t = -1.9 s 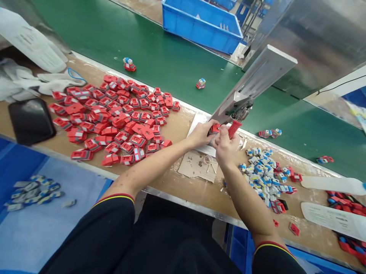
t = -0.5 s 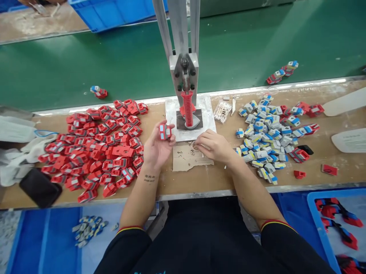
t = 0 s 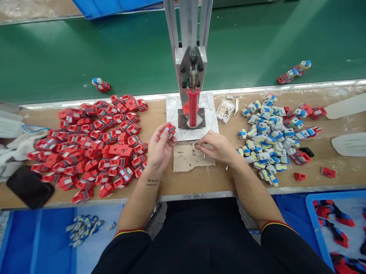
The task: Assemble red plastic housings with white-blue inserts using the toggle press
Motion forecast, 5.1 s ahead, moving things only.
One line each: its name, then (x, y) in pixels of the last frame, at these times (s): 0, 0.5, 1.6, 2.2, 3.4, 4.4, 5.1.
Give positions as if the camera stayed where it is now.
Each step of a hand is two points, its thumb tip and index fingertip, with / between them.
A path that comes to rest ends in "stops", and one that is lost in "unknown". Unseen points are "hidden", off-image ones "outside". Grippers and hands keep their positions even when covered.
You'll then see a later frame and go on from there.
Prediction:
red plastic housing: (169, 131) (181, 141) (186, 152) (185, 152) (182, 148) (185, 150) (184, 150)
thin wooden glue stick: (199, 145) (213, 139) (195, 148) (192, 147) (199, 142) (192, 151) (194, 150)
left hand: (168, 130)/(168, 125) (190, 146)/(179, 133) (179, 130)/(193, 148) (176, 128)/(191, 146) (178, 132)/(186, 141) (181, 137)/(190, 145) (180, 136)/(190, 145)
right hand: (198, 145)/(198, 149) (215, 137)/(221, 139) (200, 147)/(207, 145) (198, 146)/(204, 147) (203, 142)/(203, 144) (197, 149)/(206, 148) (197, 147)/(205, 147)

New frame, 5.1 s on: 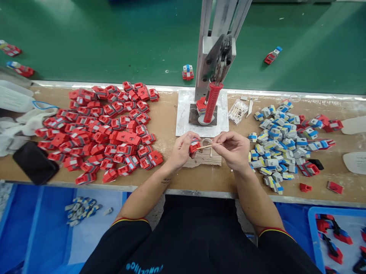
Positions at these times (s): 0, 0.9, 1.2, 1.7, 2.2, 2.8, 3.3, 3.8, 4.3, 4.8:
red toggle press lever: (212, 102) (212, 102) (212, 102) (212, 102) (212, 102) (212, 102) (212, 102) (212, 102) (215, 114) hidden
red plastic housing: (194, 145) (193, 146) (193, 145) (182, 138) (192, 146) (183, 146) (185, 152) (184, 132) (188, 123) (188, 122)
white-blue insert: hidden hidden hidden (253, 138) (230, 138) (198, 146) (195, 152) (188, 138) (191, 128) (191, 127)
thin wooden glue stick: (205, 147) (213, 143) (206, 145) (215, 149) stops
left hand: (194, 131)/(200, 141) (192, 131)/(198, 141) (192, 130)/(196, 139) (175, 115)/(187, 129) (182, 134)/(196, 134) (170, 153)/(188, 135) (186, 163)/(187, 138) (195, 144)/(187, 125) (192, 133)/(203, 118) (191, 131)/(201, 117)
right hand: (209, 143)/(217, 145) (219, 142)/(225, 144) (209, 146)/(209, 146) (253, 140)/(250, 134) (224, 150)/(235, 136) (196, 157)/(200, 144) (193, 160)/(193, 153) (198, 148)/(195, 138) (230, 151)/(219, 135) unknown

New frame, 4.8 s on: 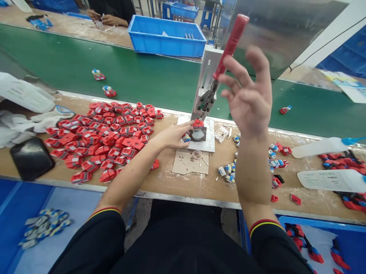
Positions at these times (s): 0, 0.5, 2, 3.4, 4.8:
red toggle press lever: (231, 46) (232, 49) (232, 49) (217, 123) (215, 130)
red housing with fitted insert: (198, 124) (203, 125) (218, 111) hidden hidden
red plastic housing: (185, 135) (183, 136) (179, 124) (197, 125) (198, 124)
white-blue insert: (186, 139) (185, 140) (180, 129) (199, 133) (200, 132)
left hand: (186, 142)/(194, 133) (185, 143)/(191, 128) (188, 129)/(183, 122) (198, 131)/(200, 120) (201, 130)/(198, 122)
right hand: (242, 79)/(230, 67) (202, 127)/(202, 121) (217, 112)/(216, 106) (196, 122)/(198, 121) (196, 128)/(198, 126)

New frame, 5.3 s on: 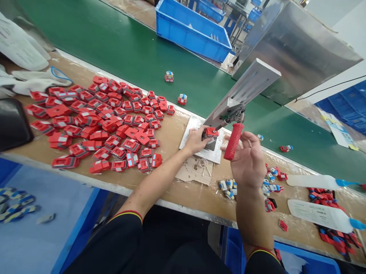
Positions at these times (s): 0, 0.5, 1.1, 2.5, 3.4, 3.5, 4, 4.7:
red toggle press lever: (233, 142) (238, 138) (232, 136) (231, 136) (224, 133) stops
thin wooden glue stick: (208, 169) (208, 169) (208, 169) (208, 169) (208, 169) (208, 169) (210, 163) (203, 163)
red plastic housing: (156, 161) (156, 161) (156, 161) (156, 161) (156, 161) (156, 160) (154, 157) (152, 150)
left hand: (210, 139)/(211, 129) (211, 139)/(211, 129) (211, 138)/(212, 129) (211, 138)/(212, 129) (199, 143)/(201, 126) (180, 148)/(183, 138) (162, 167)/(161, 161) (153, 158)/(150, 144)
right hand: (242, 144)/(236, 134) (230, 124)/(228, 137) (221, 123)/(226, 140) (218, 128)/(226, 139) (219, 139)/(222, 135) (232, 146)/(236, 139) (212, 164)/(211, 162) (204, 163)/(202, 165)

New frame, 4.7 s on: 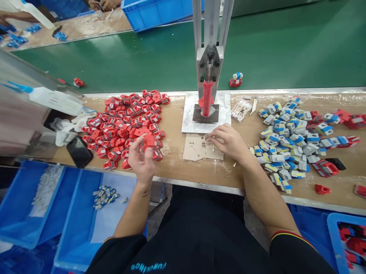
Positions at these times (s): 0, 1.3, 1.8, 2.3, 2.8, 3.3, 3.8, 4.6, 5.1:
thin wooden glue stick: (209, 139) (214, 136) (214, 138) (203, 140) (202, 140) (201, 140) (205, 139) (211, 138) (200, 144)
red plastic housing: (148, 141) (202, 140) (196, 140) stops
left hand: (150, 147)/(146, 137) (211, 146)/(204, 137) (198, 130)/(198, 135) (198, 124)/(204, 140) (196, 123)/(203, 140) (196, 123)/(203, 140) (195, 123)/(201, 139) stops
right hand: (209, 138)/(207, 141) (221, 131)/(229, 134) (220, 133)/(228, 135) (207, 138)/(213, 139) (207, 138)/(210, 139) (205, 139)/(208, 141) (209, 138)/(211, 142) (215, 135)/(220, 139) (203, 141)/(208, 144)

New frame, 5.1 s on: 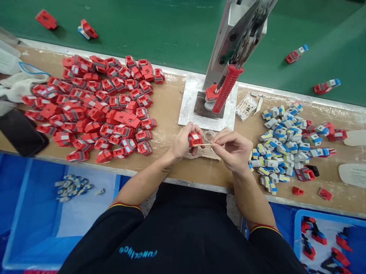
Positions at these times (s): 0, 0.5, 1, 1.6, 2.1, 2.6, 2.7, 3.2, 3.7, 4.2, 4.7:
thin wooden glue stick: (205, 145) (208, 143) (218, 139) (218, 143) (218, 143) (218, 143) (218, 143) hidden hidden hidden hidden
red plastic housing: (196, 139) (195, 139) (193, 139) (185, 125) (190, 126) (198, 135) (200, 135) (199, 142) (195, 143) (193, 146) (206, 139)
white-blue insert: hidden hidden hidden (281, 117) (273, 118) (238, 136) (230, 140) (218, 142) (204, 145) (201, 149) (209, 151)
left hand: (196, 116)/(202, 136) (195, 116)/(201, 136) (194, 115)/(198, 135) (180, 114)/(189, 121) (188, 132)/(195, 120) (193, 136)/(202, 128) (195, 137)/(202, 130) (201, 125)/(205, 139) (199, 118)/(203, 141) (196, 123)/(197, 146) (209, 164)/(208, 135)
right hand: (210, 144)/(215, 147) (214, 142)/(219, 146) (222, 139)/(225, 144) (272, 117)/(272, 114) (266, 124)/(280, 102) (234, 145)/(239, 134) (224, 147)/(232, 136) (215, 148)/(213, 150) (207, 152)/(194, 154) (197, 156)/(195, 137) (202, 156)/(220, 132)

